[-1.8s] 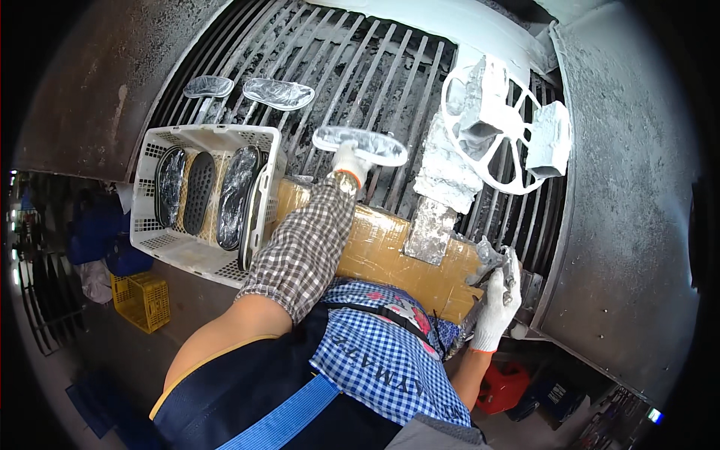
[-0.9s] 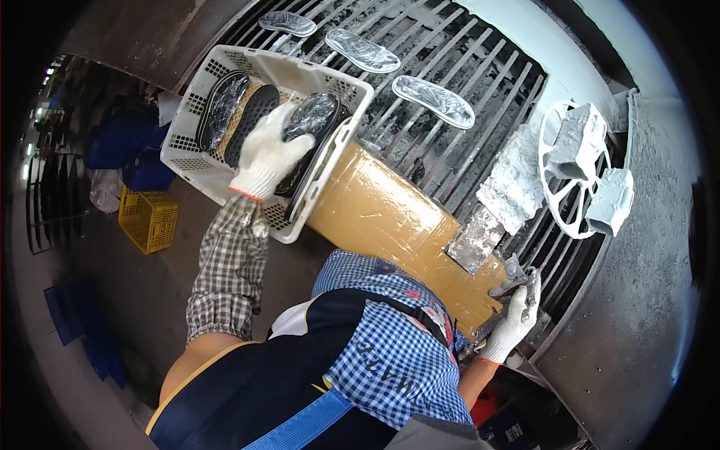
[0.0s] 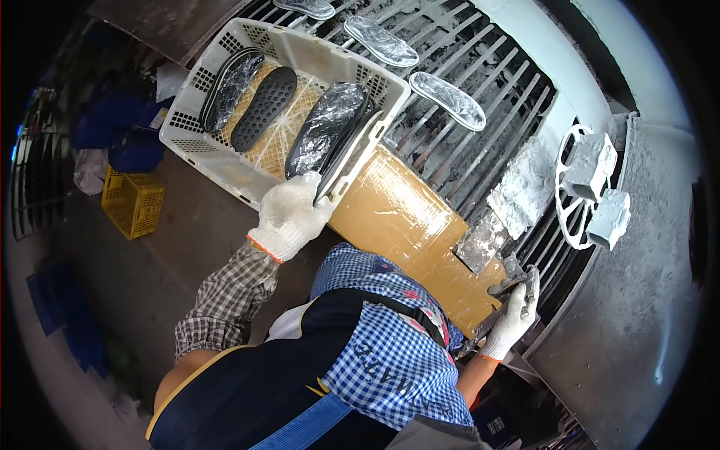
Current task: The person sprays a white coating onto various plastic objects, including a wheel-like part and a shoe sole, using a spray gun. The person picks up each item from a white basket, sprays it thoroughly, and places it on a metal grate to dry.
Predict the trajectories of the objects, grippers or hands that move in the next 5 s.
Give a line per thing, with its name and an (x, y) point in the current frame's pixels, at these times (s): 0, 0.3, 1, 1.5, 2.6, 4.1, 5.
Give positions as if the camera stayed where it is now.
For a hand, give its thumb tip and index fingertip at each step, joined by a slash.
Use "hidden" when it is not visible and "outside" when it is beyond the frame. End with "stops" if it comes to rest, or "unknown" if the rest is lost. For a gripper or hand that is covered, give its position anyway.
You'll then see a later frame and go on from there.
paint-coated metal spray gun: (518, 278) (518, 287) (521, 276) (517, 282) (496, 279) (513, 310) (518, 313)
film-wrapped shoe sole: (347, 155) (342, 143) (419, 182) (470, 224) (509, 253) (623, 179) (619, 179)
left hand: (322, 195)/(313, 187) (315, 172)/(307, 154) (398, 207)/(396, 178) (439, 219)/(446, 217) (478, 250)/(484, 247) (623, 126)/(617, 120) (562, 118)/(556, 108)
right hand: (521, 286)/(531, 272) (524, 296)/(534, 280) (526, 280)/(541, 259) (505, 286)/(534, 254) (484, 289)/(524, 257) (503, 310)/(528, 301) (516, 312)/(530, 302)

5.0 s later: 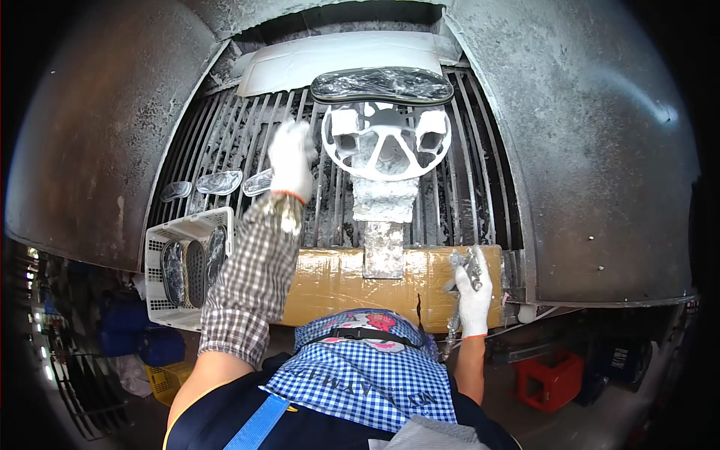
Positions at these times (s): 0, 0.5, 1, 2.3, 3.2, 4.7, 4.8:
paint-coated metal spray gun: (467, 267) (456, 210) (395, 158) (440, 143) (489, 140) (510, 174) (505, 177)
left hand: (304, 123)/(303, 120) (367, 177)/(379, 172) (384, 172)/(405, 170) (388, 173)/(403, 172) (371, 174)/(388, 173) (342, 178)/(352, 181) (356, 182)/(367, 184)
right hand: (458, 268)/(475, 246) (454, 225)/(464, 186) (391, 189)/(400, 127) (443, 155)/(455, 120) (493, 145)/(503, 119) (520, 185)/(527, 154) (516, 187)/(522, 155)

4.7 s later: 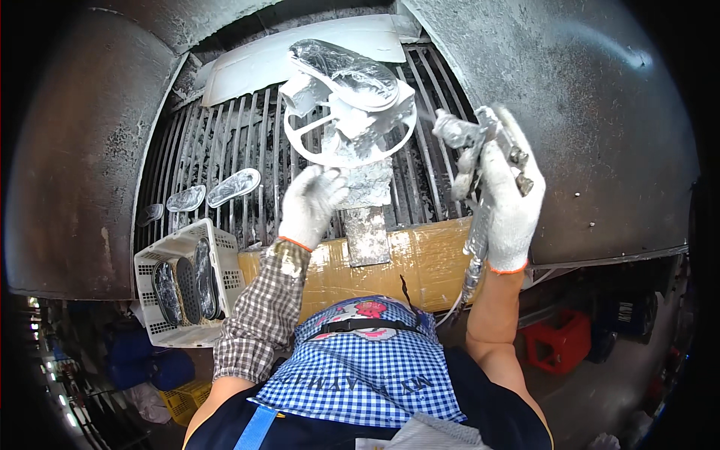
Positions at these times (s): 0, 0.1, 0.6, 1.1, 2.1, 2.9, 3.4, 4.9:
paint-coated metal spray gun: (477, 135) (472, 138) (458, 145) (441, 127) (465, 111) (468, 116) (469, 116) (457, 159)
left hand: (310, 168)/(320, 170) (324, 170)/(336, 171) (316, 167)/(333, 161) (294, 162)/(314, 153) (263, 144)/(275, 142) (307, 164)/(313, 166) (328, 162)/(347, 158) (320, 171)/(336, 160)
right hand: (490, 144)/(493, 111) (485, 147)/(488, 113) (468, 153)/(469, 117) (451, 137)/(451, 107) (476, 114)/(477, 89) (477, 129)/(483, 97) (480, 123)/(485, 94) (470, 174)/(474, 132)

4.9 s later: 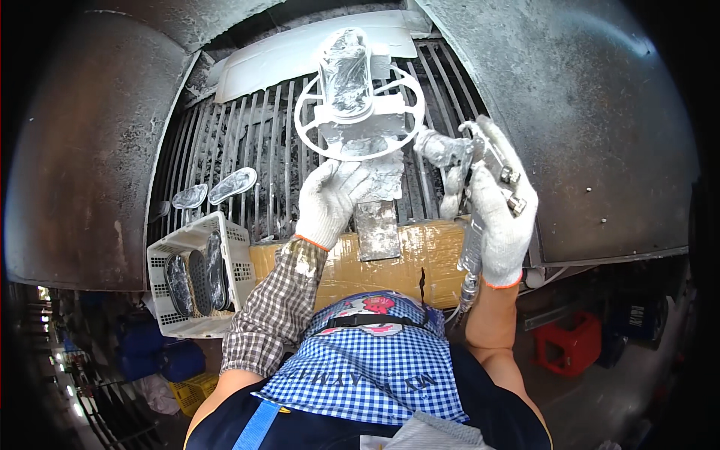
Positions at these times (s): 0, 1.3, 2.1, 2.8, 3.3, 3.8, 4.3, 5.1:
paint-coated metal spray gun: (464, 153) (416, 147) (469, 217) (455, 229) (441, 227) (432, 226) (423, 228) (422, 222)
film-wrapped shoe sole: (347, 73) (347, 73) (347, 73) (298, 59) (243, 165) (276, 184) (275, 190) (275, 190)
left hand: (328, 165)/(345, 154) (286, 143)/(296, 142) (335, 127)/(340, 116) (319, 59)/(313, 49) (243, 163)/(244, 161) (277, 193)/(288, 191) (241, 254)/(227, 246) (225, 287)/(204, 291)
right hand: (476, 168)/(482, 125) (418, 166)/(424, 119) (457, 233)/(477, 195) (440, 237)/(461, 203) (431, 240)/(443, 206) (421, 243)/(432, 205) (417, 239)/(424, 203) (416, 237)/(420, 200)

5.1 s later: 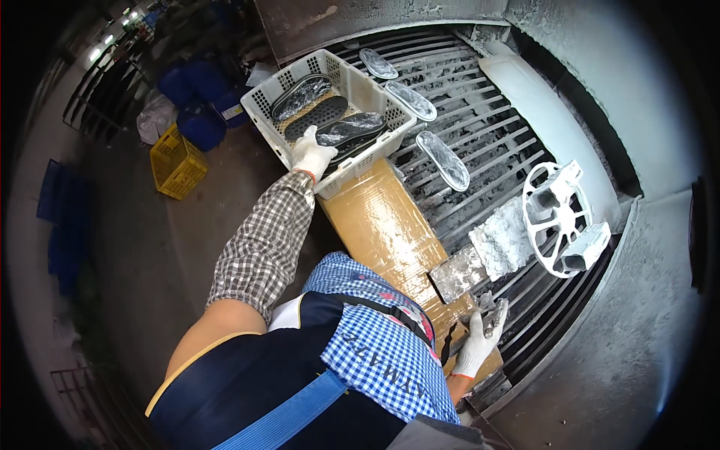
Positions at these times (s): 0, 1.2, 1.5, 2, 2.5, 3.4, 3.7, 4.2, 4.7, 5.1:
paint-coated metal spray gun: (491, 312) (464, 295) (470, 299) (503, 331) (493, 346) (494, 349) (499, 348) (577, 286) (597, 264) (598, 276)
film-wrapped shoe sole: (349, 130) (471, 266) (486, 275) (517, 276) (612, 196) (594, 202) stops
left hand: (334, 150)/(314, 128) (445, 241)/(450, 252) (465, 256)/(469, 261) (500, 247)/(508, 227) (592, 133)/(596, 129) (583, 149)/(582, 145) (560, 137)/(558, 134) (524, 236)/(533, 237) (534, 254)/(541, 258) (532, 254)/(540, 253)
right hand: (479, 314)/(505, 301) (450, 302)/(487, 277) (456, 305)/(495, 282) (491, 329)/(518, 327) (486, 341)/(508, 340) (487, 344)/(510, 343) (493, 344)/(512, 339) (570, 302)/(588, 282) (589, 280)/(610, 260) (591, 289)/(606, 275)

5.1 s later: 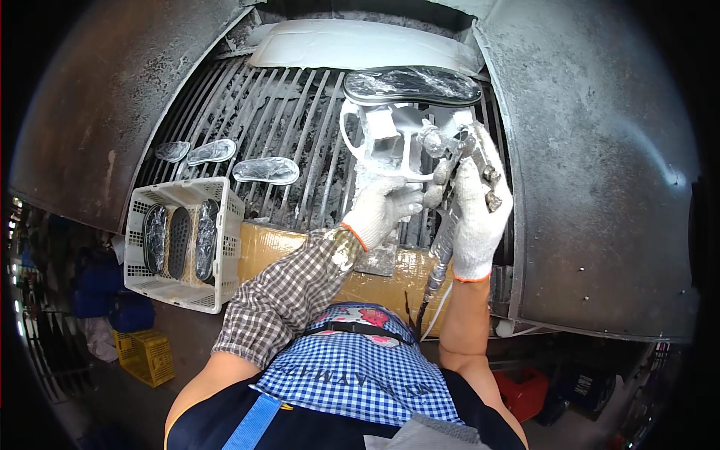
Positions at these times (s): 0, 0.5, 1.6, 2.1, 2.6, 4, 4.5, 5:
paint-coated metal spray gun: (459, 146) (463, 156) (499, 162) (521, 162) (524, 173) (494, 184) (495, 163) (506, 159)
left hand: (400, 180)/(410, 170) (400, 179)/(413, 175) (397, 180)/(411, 175) (385, 177)/(401, 173) (355, 170)/(372, 167) (354, 172)/(371, 163) (337, 154)/(353, 150) (322, 134)/(332, 132)
right hand: (461, 166)/(470, 134) (466, 175)/(477, 142) (506, 173)/(514, 148) (528, 169)/(534, 146) (531, 184)/(536, 158) (507, 199)/(507, 166) (502, 176)/(501, 149) (518, 168)/(517, 143)

